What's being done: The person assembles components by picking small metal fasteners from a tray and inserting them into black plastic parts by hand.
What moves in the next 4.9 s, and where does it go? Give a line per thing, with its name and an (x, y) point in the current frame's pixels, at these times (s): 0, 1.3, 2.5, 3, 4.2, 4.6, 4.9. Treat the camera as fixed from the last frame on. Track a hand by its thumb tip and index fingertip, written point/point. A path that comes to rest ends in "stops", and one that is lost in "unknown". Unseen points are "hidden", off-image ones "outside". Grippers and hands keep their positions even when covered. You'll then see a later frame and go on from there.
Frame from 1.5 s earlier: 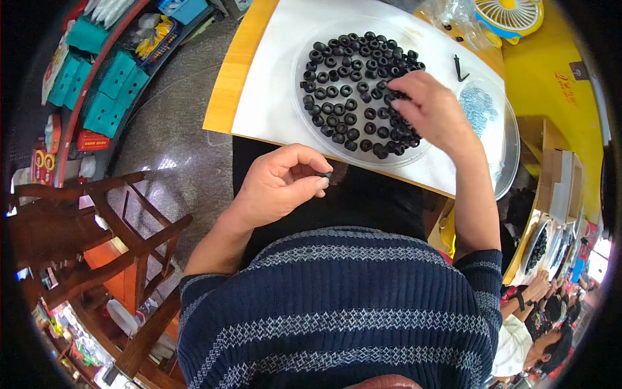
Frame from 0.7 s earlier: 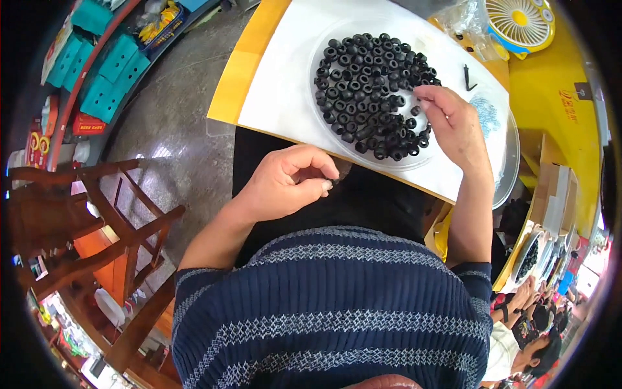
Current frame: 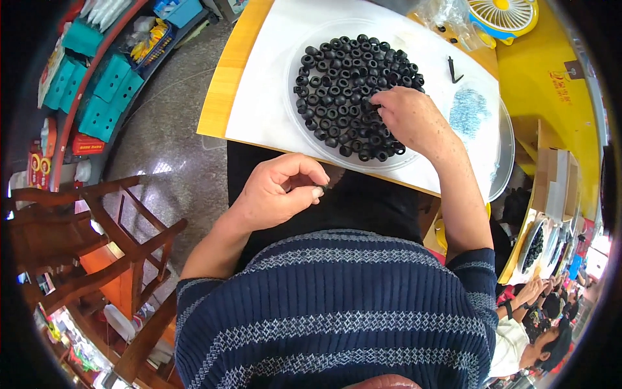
black plastic ring part: (320, 190) (373, 113) (372, 112) (372, 113) (378, 108) stops
left hand: (320, 188)/(326, 179) (375, 113)/(377, 88) (377, 117)/(376, 90) (375, 116)/(375, 90) (369, 89)/(368, 80) (378, 103)/(378, 110) (380, 110)/(383, 107)
right hand: (390, 107)/(383, 101) (397, 107)/(389, 97) (395, 111)/(386, 105) (397, 111)/(387, 105) (383, 115)/(387, 91) (377, 115)/(381, 95) (384, 111)/(392, 97)

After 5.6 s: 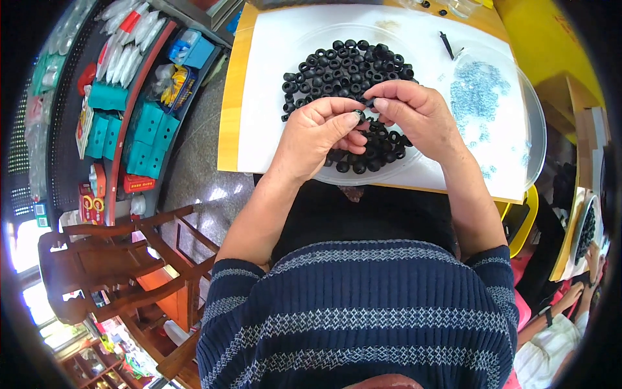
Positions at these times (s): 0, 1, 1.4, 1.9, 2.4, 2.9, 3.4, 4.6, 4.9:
left hand: (358, 112)/(363, 108) (362, 119)/(363, 108) (361, 116)/(362, 107) (361, 117)/(365, 110) (364, 116)/(368, 105) (364, 118)/(367, 107) (354, 107)/(359, 102) outside outside/(321, 3)
right hand: (382, 101)/(372, 95) (377, 111)/(368, 102) (378, 106)/(371, 102) (371, 111)/(366, 105) (375, 104)/(368, 100) (373, 109)/(368, 103) (361, 124)/(360, 87) (380, 108)/(391, 74) (409, 81)/(403, 65)

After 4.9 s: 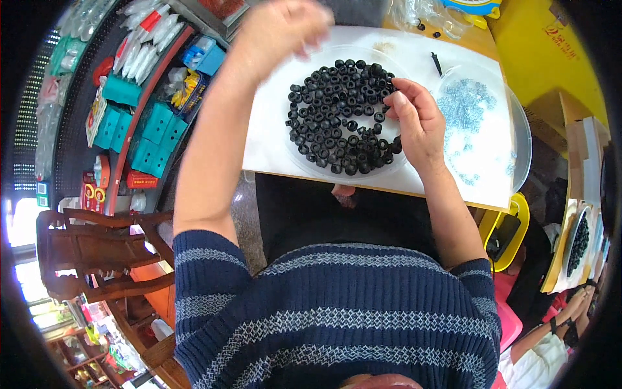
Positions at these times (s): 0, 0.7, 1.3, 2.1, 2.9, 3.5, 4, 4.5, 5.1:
left hand: (329, 15)/(328, 27) (350, 126)/(348, 123) (370, 121)/(372, 106) (373, 129)/(371, 117) (361, 125)/(369, 111) (358, 120)/(365, 110) (363, 114)/(370, 113) (478, 145)/(475, 143) (473, 145)/(472, 140)
right hand: (398, 95)/(395, 81) (495, 155)/(494, 148) (475, 150)/(473, 133) (470, 149)/(472, 147) (478, 144)/(475, 141) (477, 151)/(474, 145) (479, 136)/(476, 134) (487, 141)/(482, 138) (487, 147)/(483, 139)

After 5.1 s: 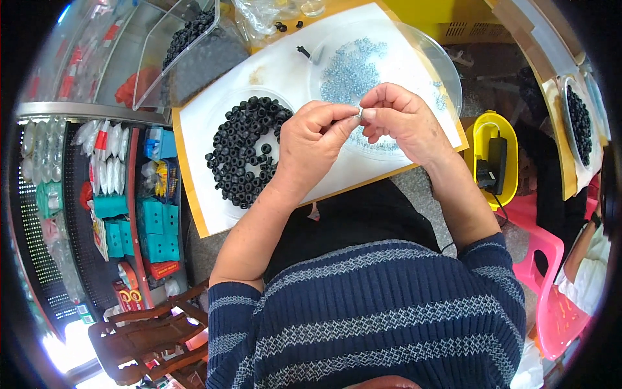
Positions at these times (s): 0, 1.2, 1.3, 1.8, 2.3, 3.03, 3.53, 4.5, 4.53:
black plastic ring part: hidden (273, 160) (267, 166) (267, 181) (226, 171) (235, 174) (243, 173) (234, 167) (234, 166)
small metal fastener: (361, 114) (292, 151) (279, 157) (270, 175) hidden hidden hidden hidden hidden
small black plastic insert: hidden hidden hidden hidden hidden (263, 151) (246, 162) hidden hidden
left hand: (356, 118)/(356, 112) (266, 159)/(274, 141) (259, 165)/(268, 147) (259, 178)/(261, 162) (220, 171)/(221, 164) (233, 173)/(232, 162) (238, 173)/(237, 153) (228, 167)/(227, 153) (228, 167)/(227, 152)
right hand: (371, 109)/(367, 103) (303, 146)/(297, 139) (290, 153)/(283, 147) (275, 177)/(270, 166) (281, 135)/(278, 133) (269, 147)/(267, 146) (250, 157)/(244, 153) (244, 175)/(230, 153) (244, 175)/(229, 153)

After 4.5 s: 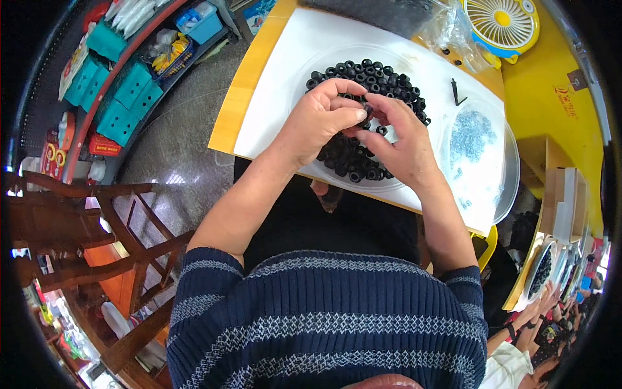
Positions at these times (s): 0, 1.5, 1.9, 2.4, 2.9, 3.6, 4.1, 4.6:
black plastic ring part: hidden hidden (382, 129) (383, 126) (382, 128) (383, 130) (358, 107) (363, 110)
left hand: (366, 108)/(367, 93) outside (383, 130)/(383, 121) (387, 130)/(393, 119) (384, 129)/(392, 120) (384, 128)/(390, 107) (359, 107)/(366, 96) (363, 107)/(367, 99)
right hand: (368, 129)/(374, 97) (482, 149)/(482, 140) (500, 187)/(499, 183) (475, 188)/(474, 183) (473, 183)/(475, 179) (396, 129)/(399, 123) (435, 125)/(432, 116) (384, 131)/(381, 123)

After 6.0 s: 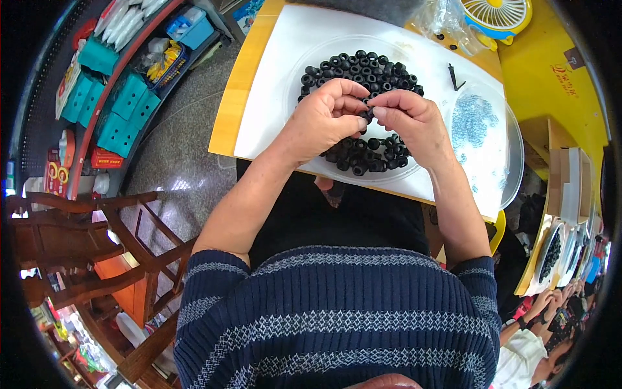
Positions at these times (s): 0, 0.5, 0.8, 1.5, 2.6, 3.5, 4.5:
black plastic ring part: hidden hidden hidden hidden hidden (405, 135) (376, 124)
left hand: (367, 118)/(368, 92) (367, 114)/(368, 92) (364, 112)/(366, 93) (371, 111)/(376, 112) outside (404, 137)/(407, 127) (372, 115)/(383, 113)
right hand: (380, 110)/(375, 105) (376, 110)/(375, 106) (374, 116)/(374, 105) (371, 122)/(387, 112) (498, 184)/(498, 181) (483, 169)/(486, 166) (391, 127)/(390, 121)

